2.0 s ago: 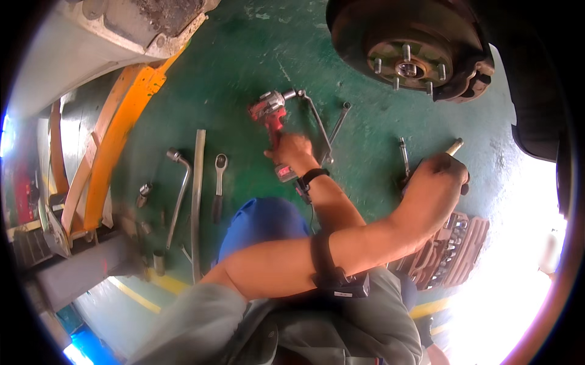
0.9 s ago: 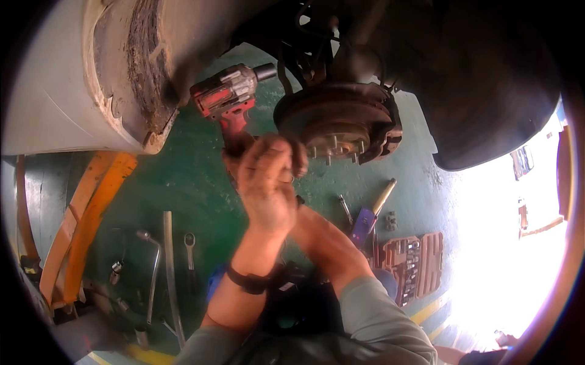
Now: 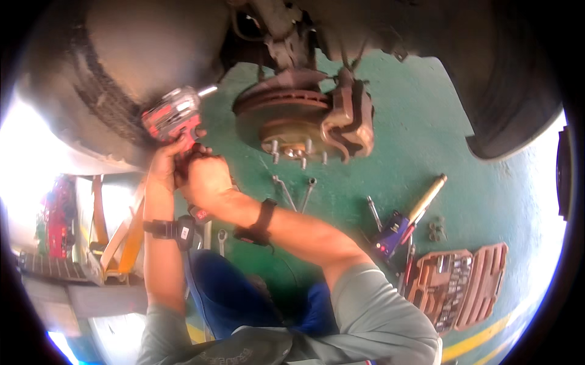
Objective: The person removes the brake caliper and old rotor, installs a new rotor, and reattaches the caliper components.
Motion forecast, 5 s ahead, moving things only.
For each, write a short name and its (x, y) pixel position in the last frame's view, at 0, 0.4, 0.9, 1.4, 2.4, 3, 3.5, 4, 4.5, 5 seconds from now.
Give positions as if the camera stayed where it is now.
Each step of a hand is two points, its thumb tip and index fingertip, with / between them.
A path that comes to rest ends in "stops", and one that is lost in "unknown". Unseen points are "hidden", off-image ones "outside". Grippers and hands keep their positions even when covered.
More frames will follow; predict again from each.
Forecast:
red cordless impact wrench: (184, 137) (202, 129) (201, 109) (198, 54) (210, 50) (226, 47) (217, 100) (215, 122) (235, 96) (263, 67)
steel impact socket: (207, 91) (233, 56) (193, 66) hidden hidden hidden hidden hidden hidden hidden
left hand: (184, 135)/(199, 131) (196, 91)/(218, 87) (186, 66)/(208, 61) (203, 53)/(231, 51) (221, 60)/(242, 59) (252, 78)/(233, 57) (228, 70)/(235, 61) (247, 94)/(243, 68) (219, 81)/(221, 61) (237, 73)/(238, 63)
right hand: (182, 172)/(194, 162) (202, 172)/(199, 150) (206, 174)/(226, 60) (138, 36)/(170, 19) (170, 26)/(184, 27) (194, 19)/(203, 24) (177, 105)/(196, 76) (191, 157)/(197, 126) (241, 19)/(250, 21) (273, 52)/(273, 46)

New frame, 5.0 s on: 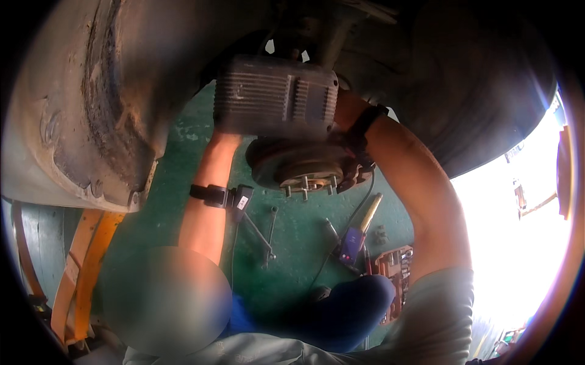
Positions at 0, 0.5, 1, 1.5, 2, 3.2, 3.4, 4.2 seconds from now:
red cordless impact wrench: (274, 97) (254, 72) (259, 63) (273, 70) (251, 65) (252, 60) stops
left hand: (247, 96)/(240, 84) (263, 102)/(259, 83) (272, 106)/(262, 85) (276, 106)/(268, 85) (285, 102)/(269, 79) (284, 89)/(267, 80) (281, 90)/(265, 82) (280, 89)/(268, 78)
right hand: (287, 85)/(284, 78) (307, 102)/(299, 98) (302, 107)/(298, 97) (288, 118)/(280, 84) (291, 99)/(288, 50) (268, 82)/(268, 49) stops

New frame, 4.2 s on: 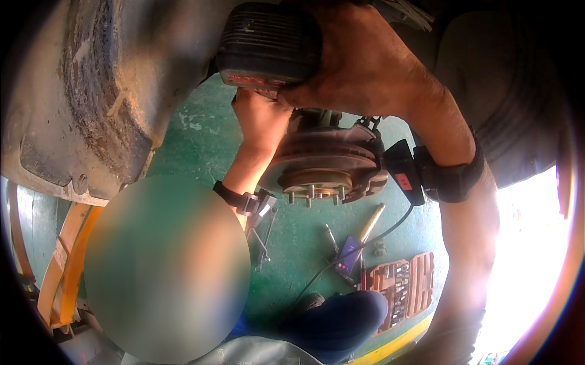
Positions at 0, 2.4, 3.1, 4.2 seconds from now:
red cordless impact wrench: (268, 49) hidden (236, 52) (250, 68)
double-ended ring wrench: (260, 241) (237, 225) (299, 224) (398, 123)
left hand: (294, 86)/(282, 72) (292, 70)/(269, 63) (288, 89)/(267, 76) (292, 92)/(278, 77)
right hand: (291, 79)/(297, 39) (255, 238)/(269, 234) (324, 240)/(327, 241) (432, 129)/(432, 121)

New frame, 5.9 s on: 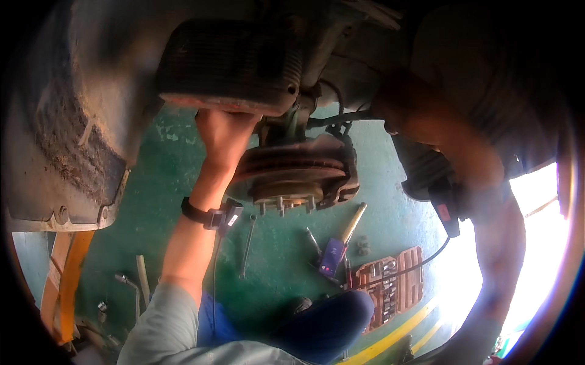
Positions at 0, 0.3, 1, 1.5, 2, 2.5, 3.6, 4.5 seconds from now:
red cordless impact wrench: (230, 71) (234, 79) (231, 80) (221, 74) (189, 85) (171, 104) (200, 234) (198, 218)
steel impact socket: hidden hidden hidden hidden hidden (218, 145) (232, 267) (214, 227)
left hand: (260, 100)/(244, 87) (256, 99)/(245, 88) (248, 98)/(240, 90) (255, 100)/(239, 89) (212, 86)/(204, 78) (185, 92)/(171, 77) (203, 224)/(196, 223) (201, 221)/(189, 215)
right hand: (435, 70)/(433, 66) (441, 71)/(439, 67) (445, 72)/(442, 67) (418, 87)/(416, 80) (398, 116)/(397, 109) (389, 128)/(387, 120) (314, 266)/(314, 257) (307, 262)/(310, 250)

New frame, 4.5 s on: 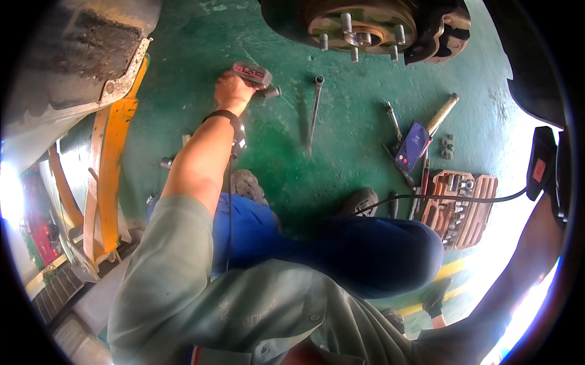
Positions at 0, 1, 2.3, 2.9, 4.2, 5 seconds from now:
red cordless impact wrench: (250, 82) (240, 106) (240, 98) stops
steel impact socket: (272, 93) hidden (348, 102) hidden (411, 165) (371, 149)
left hand: (256, 87)/(242, 82) (293, 90)/(290, 89) (333, 93)/(325, 89) (380, 148)/(367, 142) (380, 175)/(389, 158) (342, 161)/(344, 150)

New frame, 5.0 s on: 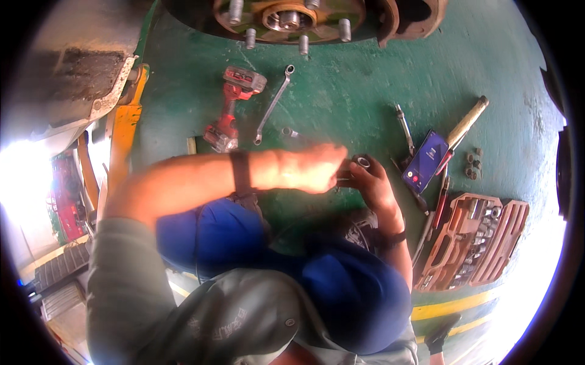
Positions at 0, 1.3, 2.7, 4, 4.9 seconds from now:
steel impact socket: (362, 163) hidden (335, 145) stops
smartphone: (425, 162) (425, 162) (425, 162) (430, 159) (465, 222)
left hand: (332, 175)/(336, 161) (270, 213)/(272, 201) (260, 200)/(267, 194) (266, 192)/(272, 189) (265, 192)/(272, 188)
right hand: (356, 163)/(352, 159) (308, 129)/(309, 123) (419, 180)/(426, 180) (405, 171)/(434, 179) (443, 225)/(462, 241)

